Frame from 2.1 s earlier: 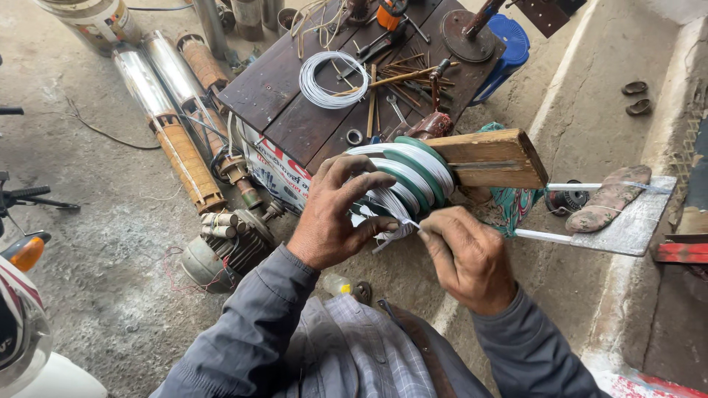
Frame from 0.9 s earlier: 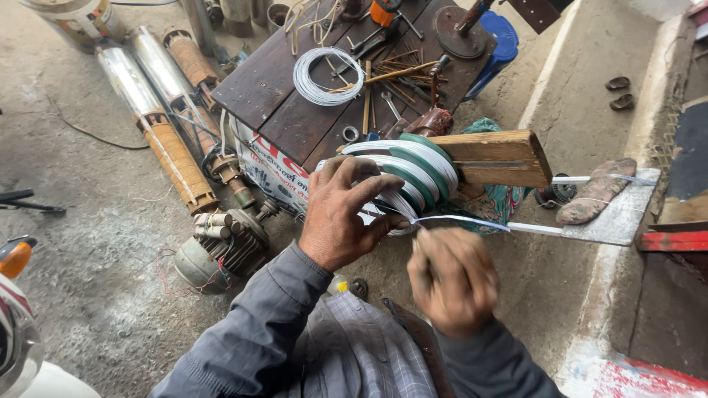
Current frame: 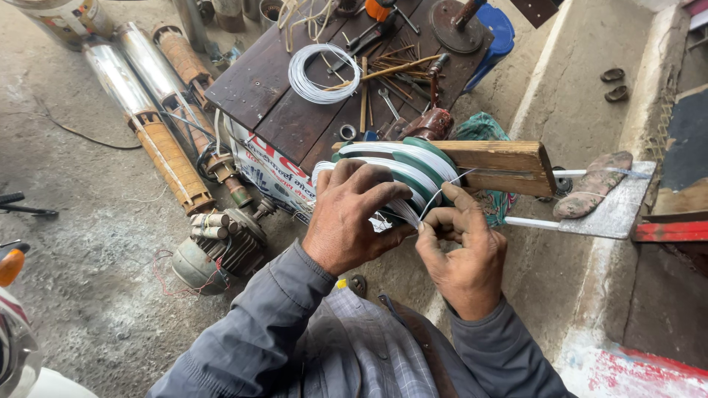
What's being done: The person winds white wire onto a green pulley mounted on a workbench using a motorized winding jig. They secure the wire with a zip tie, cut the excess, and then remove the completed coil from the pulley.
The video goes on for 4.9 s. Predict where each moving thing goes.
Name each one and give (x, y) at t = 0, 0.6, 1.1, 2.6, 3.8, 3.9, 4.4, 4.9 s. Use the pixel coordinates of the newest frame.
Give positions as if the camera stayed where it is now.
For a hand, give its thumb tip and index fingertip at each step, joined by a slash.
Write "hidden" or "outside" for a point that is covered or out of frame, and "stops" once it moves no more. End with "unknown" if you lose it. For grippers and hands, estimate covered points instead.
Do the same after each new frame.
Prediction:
white plastic tie strip: (426, 210) (420, 224) (416, 231) (419, 225) stops
right hand: (426, 227)/(447, 185) (435, 232)/(459, 197) (425, 231)/(418, 182) (425, 232)/(428, 178) (429, 221)/(430, 185) (429, 221)/(424, 183) (436, 220)/(453, 196) (431, 226)/(441, 179)

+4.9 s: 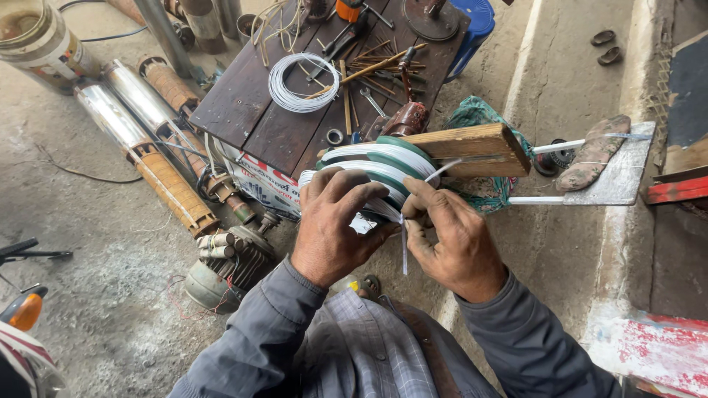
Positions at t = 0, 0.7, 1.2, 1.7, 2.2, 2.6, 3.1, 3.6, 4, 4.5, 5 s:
white plastic tie strip: (403, 221) (400, 217) (399, 217) (402, 209) (397, 220) (402, 214) (398, 221) (394, 231) (417, 237) (410, 218) (372, 233)
left hand: (390, 230)/(383, 189) (389, 227)/(382, 188) (386, 225)/(379, 186) (390, 226)/(379, 185) (388, 228)/(379, 186) (389, 226)/(378, 184) (390, 227)/(379, 188) (385, 231)/(379, 181) (388, 231)/(378, 179) (376, 219)/(374, 204) (335, 221)/(347, 221)
right hand: (412, 223)/(412, 176) (404, 217)/(415, 181) (407, 220)/(398, 187) (428, 195)/(439, 168) (411, 229)/(406, 207) (413, 207)/(410, 203) (412, 222)/(409, 210) (400, 242)/(404, 232) (422, 244)/(421, 244) (420, 214)/(416, 216) (383, 225)/(374, 190)

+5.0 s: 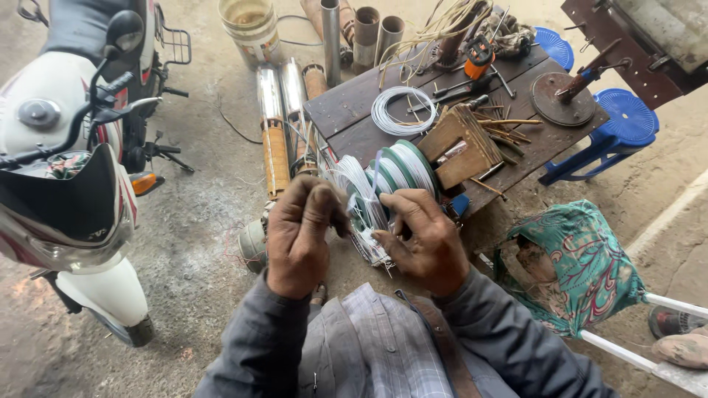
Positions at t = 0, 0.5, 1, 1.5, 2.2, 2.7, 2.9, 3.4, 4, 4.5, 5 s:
green winding form with white wire coils and wooden arm: (400, 177) (400, 177) (400, 177) (400, 177) (400, 177) (400, 177) (400, 177) (400, 177) (400, 177) (396, 189) (386, 190)
white plastic tie strip: (360, 227) (367, 207) (375, 193) (354, 193) (356, 200) (342, 198) (340, 220) (288, 307) (429, 294) hidden hidden
left hand: (327, 192)/(340, 202) (354, 207)/(365, 207) (367, 198)/(361, 222) (351, 192)/(359, 169) (344, 203)/(351, 186) (324, 177)/(326, 175) (331, 209)/(332, 210) (285, 286)/(285, 285) (362, 292)/(361, 283) (350, 260)/(352, 230) (359, 240)/(356, 214)
right hand: (378, 232)/(383, 196) (367, 225)/(377, 203) (375, 211)/(386, 191) (371, 214)/(380, 191) (371, 216)/(385, 194) (373, 220)/(384, 198) (374, 221)/(386, 198) (446, 255)/(449, 252) (449, 300)/(449, 302) (519, 169)/(525, 151) (450, 296)/(449, 290)

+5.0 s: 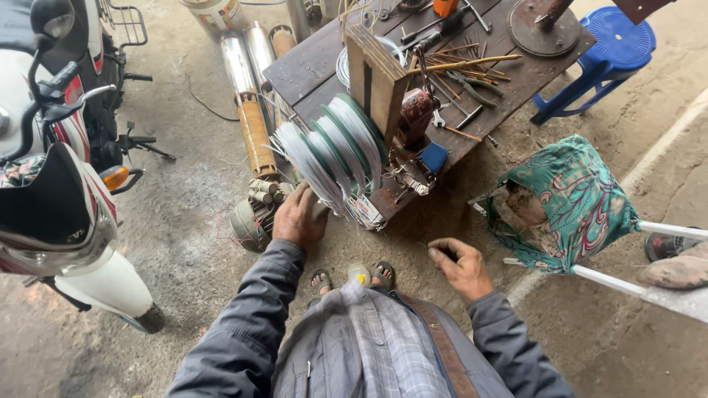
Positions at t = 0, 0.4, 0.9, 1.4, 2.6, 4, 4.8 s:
green winding form with white wire coils and wooden arm: (336, 149) (335, 167) (351, 185) (354, 188) (354, 178) (353, 181) (339, 165)
twisted white wire scrap: hidden hidden (382, 261) (394, 259) (405, 253) (384, 272) (413, 208)
left hand: (330, 206)/(322, 180) (369, 251)/(351, 212) (369, 256)/(364, 215) (375, 260)/(371, 218) (379, 262)/(375, 229) (362, 222)/(373, 217) (366, 228)/(371, 212)
right hand: (431, 250)/(430, 245) (419, 274)/(419, 268) (379, 285)/(389, 269) (401, 265)/(396, 269) (414, 263)/(420, 256) (372, 284)/(384, 295) (419, 210)/(421, 206)

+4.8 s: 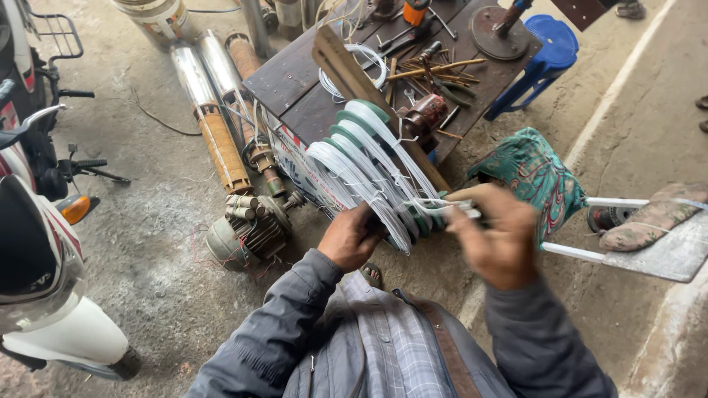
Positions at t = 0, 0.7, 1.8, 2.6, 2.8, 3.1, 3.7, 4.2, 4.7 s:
green winding form with white wire coils and wooden arm: (374, 171) (360, 173) (312, 199) (341, 187) (359, 187) (368, 184) (347, 182) (346, 179) (333, 177)
twisted white wire scrap: (445, 206) (481, 177) hidden hidden hidden hidden hidden hidden hidden
silver open-ended wrench: hidden hidden (412, 109) (416, 96) (441, 111) (479, 129) (452, 173) (467, 209) (425, 197)
left hand: (384, 230)/(387, 215) (365, 231)/(377, 218) (330, 237)/(318, 244) (373, 261)/(355, 236) (399, 260)/(360, 226) (412, 244)/(357, 199) (398, 242)/(367, 209) (386, 239)/(358, 205) (372, 234)/(354, 208)
right hand: (451, 207)/(452, 203) (510, 163)/(509, 166) (442, 121)/(448, 122) (413, 120)/(421, 117) (426, 112)/(427, 113) (474, 123)/(472, 122) (444, 179)/(444, 178) (463, 211)/(461, 205) (432, 203)/(434, 202)

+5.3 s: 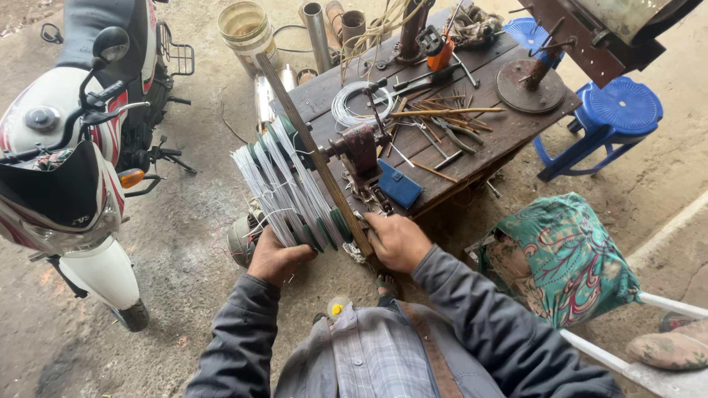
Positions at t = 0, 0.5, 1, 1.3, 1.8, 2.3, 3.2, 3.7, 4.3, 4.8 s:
green winding form with white wire coils and wooden arm: (292, 187) (289, 195) (287, 201) (284, 202) (284, 206) (292, 201) (287, 204) (281, 207) (281, 215) (288, 209)
silver open-ended wrench: (364, 221) (351, 206) (404, 193) (420, 162) (412, 152) stops
small metal nut: (364, 229) (364, 229) (364, 229) (364, 229) (354, 227) (360, 225) (362, 238) (359, 242) (376, 222) (410, 174)
left hand: (311, 249)/(309, 224) (294, 240)/(296, 210) (296, 252)/(291, 221) (301, 254)/(293, 223) (300, 261)/(294, 229) (307, 260)/(305, 232) (305, 271)/(305, 239) (301, 277)/(304, 251) (299, 284)/(305, 260) (306, 275)/(311, 249)
right hand: (370, 231)/(366, 217) (335, 215)/(325, 186) (380, 183)/(382, 192) (400, 161)/(411, 152) (350, 214)/(357, 224) (360, 222)/(357, 226) (368, 225)/(352, 221) (360, 244)/(354, 233) (372, 227)/(375, 218) (395, 173)/(404, 148)

